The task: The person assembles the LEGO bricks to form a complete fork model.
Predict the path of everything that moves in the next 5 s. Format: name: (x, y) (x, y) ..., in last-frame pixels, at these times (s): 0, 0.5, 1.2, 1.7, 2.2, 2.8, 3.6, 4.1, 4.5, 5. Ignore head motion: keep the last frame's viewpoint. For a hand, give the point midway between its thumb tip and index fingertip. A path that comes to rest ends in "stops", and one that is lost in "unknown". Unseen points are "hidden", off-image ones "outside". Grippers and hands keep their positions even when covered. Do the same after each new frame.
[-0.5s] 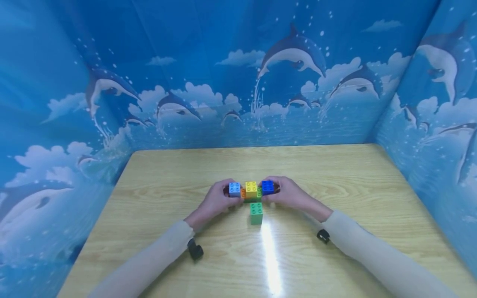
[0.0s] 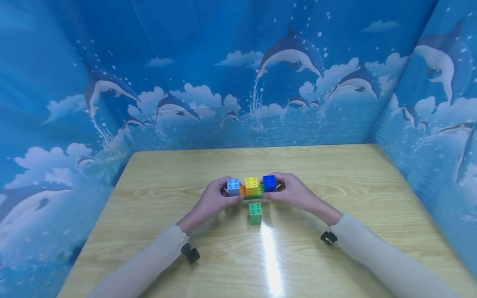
multicolored three-pronged LEGO fork head: (252, 187) (253, 191) (255, 198) stops
left hand: (241, 192) (241, 196) (242, 204) (243, 206) (242, 206) (245, 205) (245, 209) (244, 206) (237, 201) (235, 199)
right hand: (262, 189) (264, 193) (265, 201) (265, 202) (266, 203) (269, 201) (269, 202) (269, 203) (276, 201) (278, 200)

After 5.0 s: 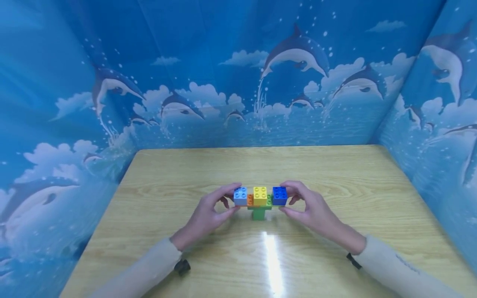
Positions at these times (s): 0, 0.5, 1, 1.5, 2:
green LEGO brick stack handle: (259, 214) (260, 215) (262, 223) stops

